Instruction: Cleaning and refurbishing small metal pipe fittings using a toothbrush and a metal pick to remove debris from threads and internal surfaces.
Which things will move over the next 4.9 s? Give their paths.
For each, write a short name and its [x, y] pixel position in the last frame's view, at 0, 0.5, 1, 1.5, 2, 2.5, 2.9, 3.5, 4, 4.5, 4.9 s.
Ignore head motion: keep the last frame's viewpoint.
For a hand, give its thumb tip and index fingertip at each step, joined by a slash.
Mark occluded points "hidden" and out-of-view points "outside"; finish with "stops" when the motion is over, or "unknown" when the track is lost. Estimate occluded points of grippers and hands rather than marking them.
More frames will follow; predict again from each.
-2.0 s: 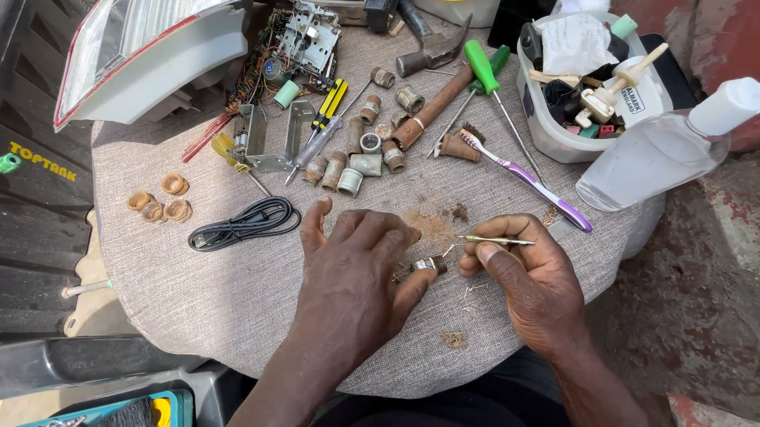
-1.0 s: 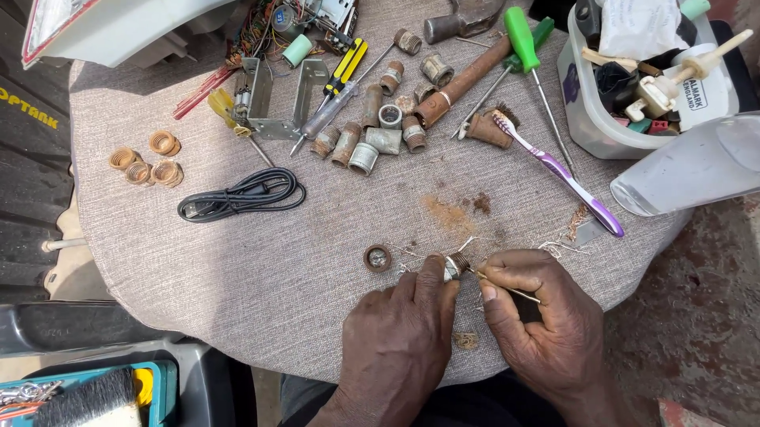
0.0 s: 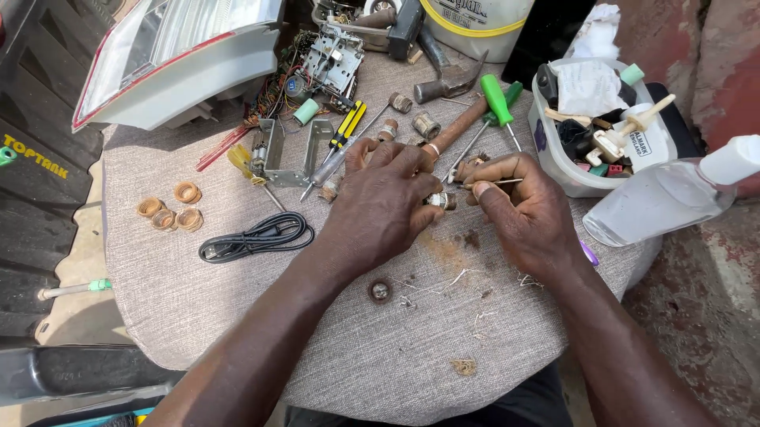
thin metal pick: [494, 183] [482, 188] [474, 189] [466, 191] [469, 187] [469, 188] [473, 180] [481, 179] hidden hidden hidden
left hand: [445, 216]/[438, 194] [444, 217]/[433, 196] [443, 225]/[430, 209] [443, 220]/[436, 204] [448, 219]/[438, 201] [447, 220]/[438, 200] [444, 221]/[439, 200] [444, 219]/[437, 202] [443, 218]/[436, 202] [440, 217]/[441, 199] [433, 220]/[436, 212]
right hand: [479, 184]/[473, 179] [471, 189]/[467, 183] [458, 192]/[458, 181] [462, 182]/[456, 187] [464, 181]/[457, 184] [465, 183]/[457, 187] [471, 180]/[461, 182] [475, 177]/[464, 181] [471, 187]/[453, 185] [465, 199]/[458, 195] [474, 183]/[470, 189]

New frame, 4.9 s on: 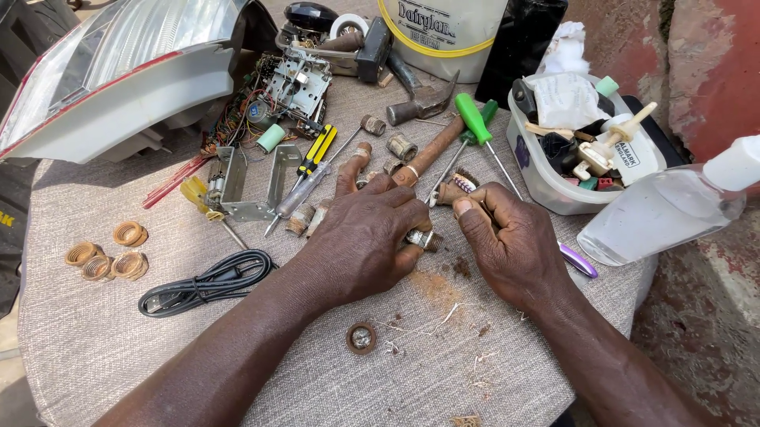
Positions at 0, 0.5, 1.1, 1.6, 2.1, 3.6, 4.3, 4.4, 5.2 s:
silver threaded pipe fitting: [423, 240] [417, 239] [416, 234] [421, 215] [424, 215] [415, 226] [414, 237] stops
thin metal pick: hidden hidden hidden hidden hidden hidden [463, 211] [460, 213] [447, 220]
left hand: [418, 248]/[420, 239] [405, 247]/[411, 238] [409, 241]/[417, 241] [419, 232]/[416, 209] [420, 228]/[422, 209] [412, 243]/[434, 212] [419, 249]/[422, 237] [419, 248]/[416, 243] [404, 245]/[408, 238]
right hand: [460, 204]/[455, 211] [449, 242]/[446, 250] [473, 215]/[468, 221] [449, 234]/[445, 237] [440, 232]/[438, 242] [487, 202]/[459, 214] [465, 212]/[447, 208] [463, 213]/[446, 212] [451, 217]/[436, 216]

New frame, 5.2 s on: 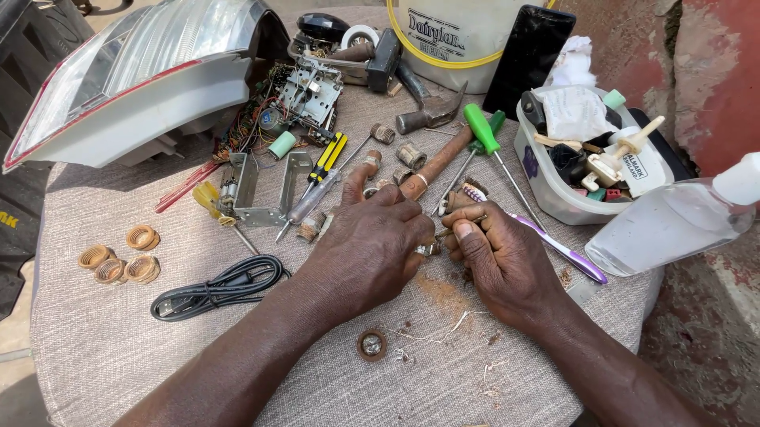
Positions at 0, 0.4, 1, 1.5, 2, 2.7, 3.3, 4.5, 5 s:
silver threaded pipe fitting: [427, 249] [427, 248] [428, 245] [429, 239] [431, 210] [421, 191] [413, 211] [435, 230] [445, 253]
thin metal pick: [457, 229] [458, 229] [463, 251] [480, 267] stops
purple and white toothbrush: [543, 235] [543, 235] [543, 235] [511, 216] [475, 226] [509, 201] [484, 227] [509, 251] [498, 273]
left hand: [414, 253]/[418, 246] [421, 252]/[414, 249] [418, 255]/[429, 243] [429, 257]/[426, 232] [439, 225]/[441, 186] [424, 198]/[441, 188] [431, 231]/[412, 199] [442, 245]/[440, 210] [451, 274]/[455, 234]
right hand: [461, 226]/[446, 225] [464, 223]/[449, 224] [481, 217]/[464, 245] [510, 231]/[513, 202] [479, 239]/[479, 212] [512, 221]/[517, 186] [481, 236]/[481, 218] [482, 237]/[492, 208] [465, 264]/[454, 232]

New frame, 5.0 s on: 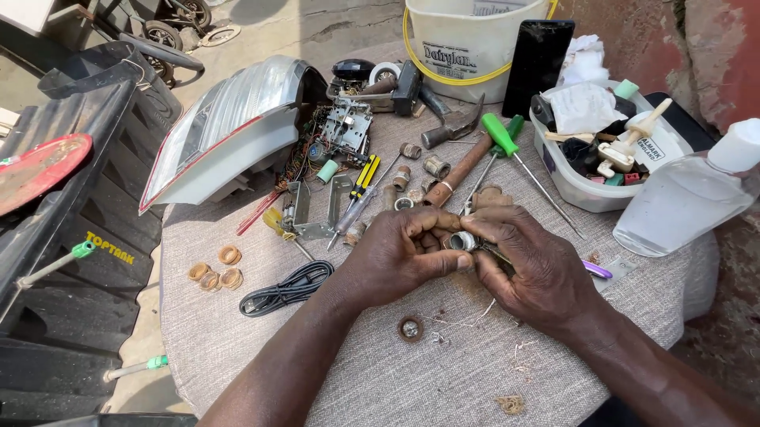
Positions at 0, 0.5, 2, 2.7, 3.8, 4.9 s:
silver threaded pipe fitting: [460, 242] [496, 232] [469, 243] [481, 260] [478, 251] [478, 261]
purple and white toothbrush: [505, 254] [533, 245] [618, 274] [494, 238] [477, 238] [483, 240]
rusty round pipe cap: [411, 329] [411, 329] [439, 248] [453, 260] [453, 254] [456, 262]
left hand: [465, 259]/[467, 226] [431, 373]/[413, 303] [458, 270]/[441, 239] [474, 280]/[462, 253] [468, 271]/[455, 241] [470, 279]/[457, 251]
right hand: [479, 251]/[464, 224] [497, 251]/[491, 212] [484, 250]/[474, 220] [503, 235]/[497, 257] [484, 249]/[476, 232] [491, 237]/[484, 271]

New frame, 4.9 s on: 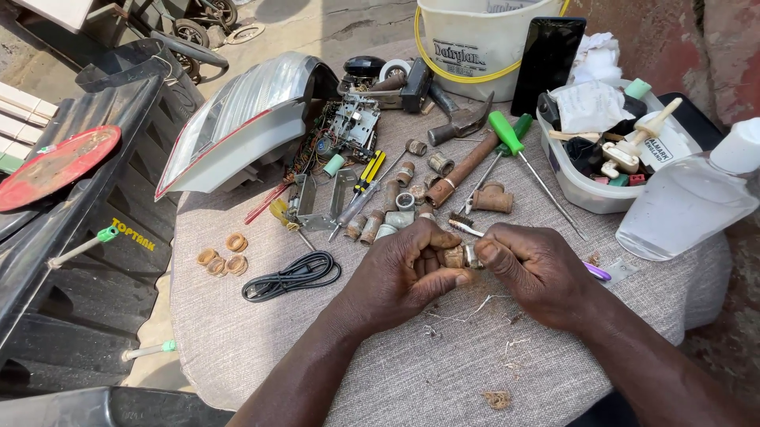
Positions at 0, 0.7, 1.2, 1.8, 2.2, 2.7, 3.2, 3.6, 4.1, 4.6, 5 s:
purple and white toothbrush: [479, 234] [591, 268] [480, 233] [472, 230] [479, 233] [480, 232] [592, 269] [588, 267] [588, 267] [525, 249] [596, 267]
left hand: [463, 272]/[452, 244] [463, 272]/[450, 246] [468, 271]/[457, 244] [470, 278]/[462, 251] [480, 269]/[457, 253] [458, 244]/[448, 259] [453, 239]/[445, 255] [456, 236]/[446, 250] [462, 247]/[449, 255] [451, 235]/[451, 262] [441, 231]/[444, 262]
right hand: [486, 232]/[480, 265] [478, 244]/[471, 240] [488, 228]/[488, 263] [494, 225]/[494, 274] [502, 233]/[485, 270] [493, 235]/[474, 263] [476, 256]/[469, 239] [465, 266]/[467, 234] [491, 241]/[470, 239] [470, 261]/[473, 237] [470, 262]/[473, 234]

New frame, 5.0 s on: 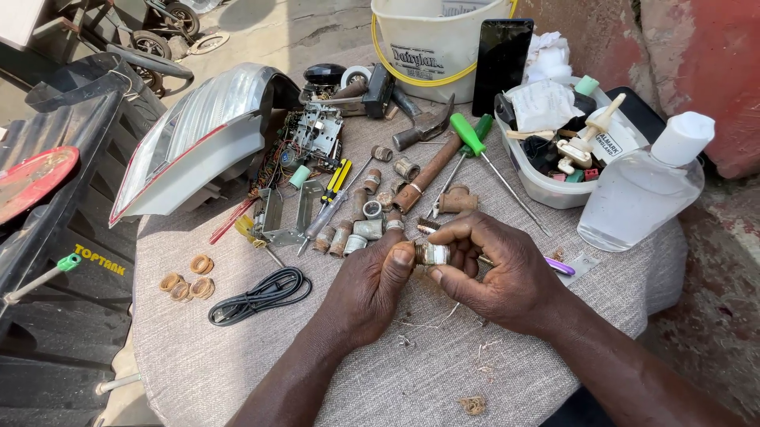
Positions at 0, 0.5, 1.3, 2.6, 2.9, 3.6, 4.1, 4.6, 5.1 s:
silver threaded pipe fitting: [433, 254] [434, 250] [438, 250] [474, 221] [468, 226] [468, 225] [473, 219] [491, 200] [480, 208]
purple and white toothbrush: [555, 263] [551, 263] [463, 243] stops
rusty round pipe cap: [411, 251] [412, 249] [408, 249] [146, 271] [157, 266] [176, 269] stops
left hand: [400, 240]/[408, 270] [400, 238]/[406, 269] [395, 237]/[407, 273] [148, 276]/[148, 264] [159, 272]/[155, 257] [129, 271]/[149, 256] [204, 270]/[233, 259] [369, 182]/[375, 176] [372, 214]/[367, 202]
right hand: [432, 268]/[434, 240] [438, 260]/[433, 237] [433, 262]/[431, 248] [463, 229]/[475, 208] [460, 236]/[470, 213] [460, 237]/[472, 214] [465, 228]/[476, 208] [485, 208]/[486, 181] [470, 221]/[480, 187]

